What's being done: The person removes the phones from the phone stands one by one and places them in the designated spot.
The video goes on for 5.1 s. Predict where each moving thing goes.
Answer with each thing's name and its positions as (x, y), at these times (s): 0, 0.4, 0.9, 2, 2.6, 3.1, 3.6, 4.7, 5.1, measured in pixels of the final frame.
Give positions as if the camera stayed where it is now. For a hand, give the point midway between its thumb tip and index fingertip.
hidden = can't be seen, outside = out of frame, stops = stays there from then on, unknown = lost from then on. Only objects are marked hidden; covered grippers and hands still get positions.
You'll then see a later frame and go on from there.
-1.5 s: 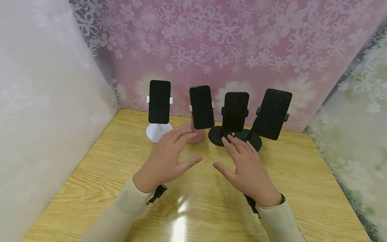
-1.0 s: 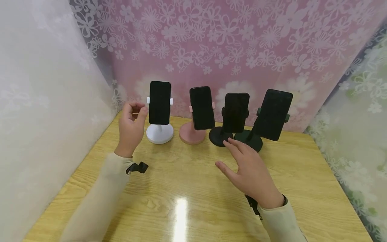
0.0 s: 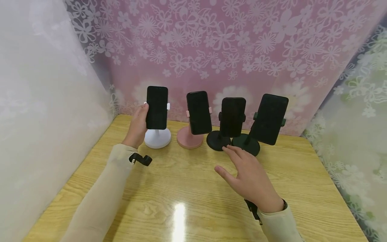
white phone stand: (158, 132) (158, 133) (160, 135) (150, 150) (181, 174) (193, 186) (191, 186) stops
black-screen phone with pale edges: (157, 108) (157, 107) (157, 109) (146, 119) (180, 141) (201, 151) (199, 152) (198, 157) (198, 158)
left hand: (153, 104) (151, 103) (151, 104) (141, 113) (174, 133) (197, 138) (196, 143) (193, 147) (193, 150)
right hand: (222, 157) (223, 157) (224, 157) (229, 143) (218, 149) (214, 152) (211, 158) stops

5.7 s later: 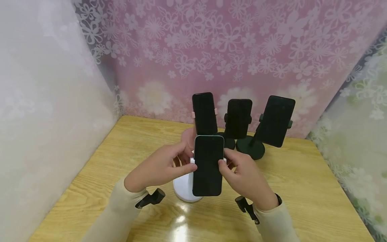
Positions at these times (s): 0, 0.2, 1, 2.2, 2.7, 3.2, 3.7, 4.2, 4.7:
left hand: (199, 163) (198, 164) (197, 160) (199, 161) (197, 162) (198, 160) (197, 160) (198, 161) (201, 147)
right hand: (222, 162) (225, 164) (226, 168) (227, 165) (225, 164) (225, 162) (233, 150) (216, 157) (198, 138)

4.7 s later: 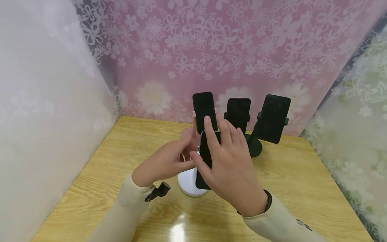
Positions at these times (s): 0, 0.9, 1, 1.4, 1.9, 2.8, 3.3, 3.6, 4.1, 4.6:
black-screen phone with pale edges: (210, 161) (212, 162) (212, 162) (212, 164) (213, 164) (214, 165) (213, 165) (214, 164) (217, 163) (218, 163)
left hand: (205, 144) (203, 155) (203, 157) (204, 155) (206, 157) (205, 158) (204, 159) (204, 159) (210, 160) (213, 160)

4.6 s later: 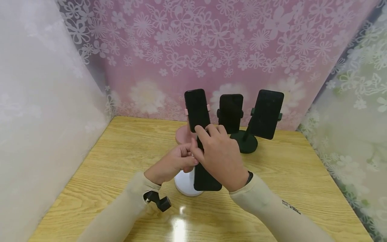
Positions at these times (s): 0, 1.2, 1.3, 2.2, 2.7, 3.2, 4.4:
black-screen phone with pale edges: (209, 163) (209, 168) (209, 169) (208, 171) (207, 172) (223, 187) (243, 190)
right hand: (201, 135) (200, 138) (201, 139) (200, 140) (201, 142) (228, 155) (238, 170)

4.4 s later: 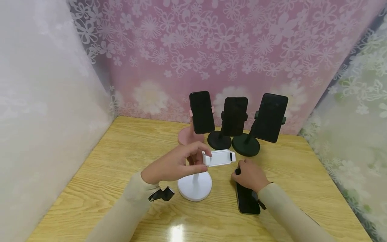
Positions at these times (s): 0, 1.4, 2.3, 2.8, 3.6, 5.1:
white phone stand: (197, 177) (196, 178) (195, 175) (195, 176) (196, 181) (150, 136)
left hand: (213, 164) (213, 164) (211, 162) (209, 164) (203, 161) (157, 133)
right hand: (240, 172) (231, 154) (238, 146) (251, 145) (248, 149) (231, 152)

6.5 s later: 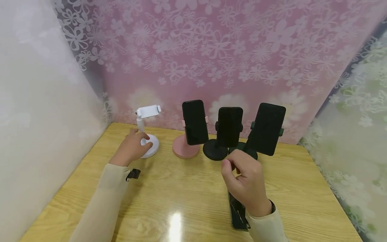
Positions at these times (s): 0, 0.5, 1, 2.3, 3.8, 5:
pink phone stand: (186, 143) (186, 143) (186, 143) (186, 157) (198, 193) (200, 198)
black phone: (195, 122) (195, 122) (195, 122) (189, 131) (193, 170) (192, 174)
left hand: (157, 140) (172, 149) (176, 146) (187, 140) (188, 168) (186, 166)
right hand: (230, 164) (230, 160) (222, 164) (222, 167) (219, 171) (209, 181)

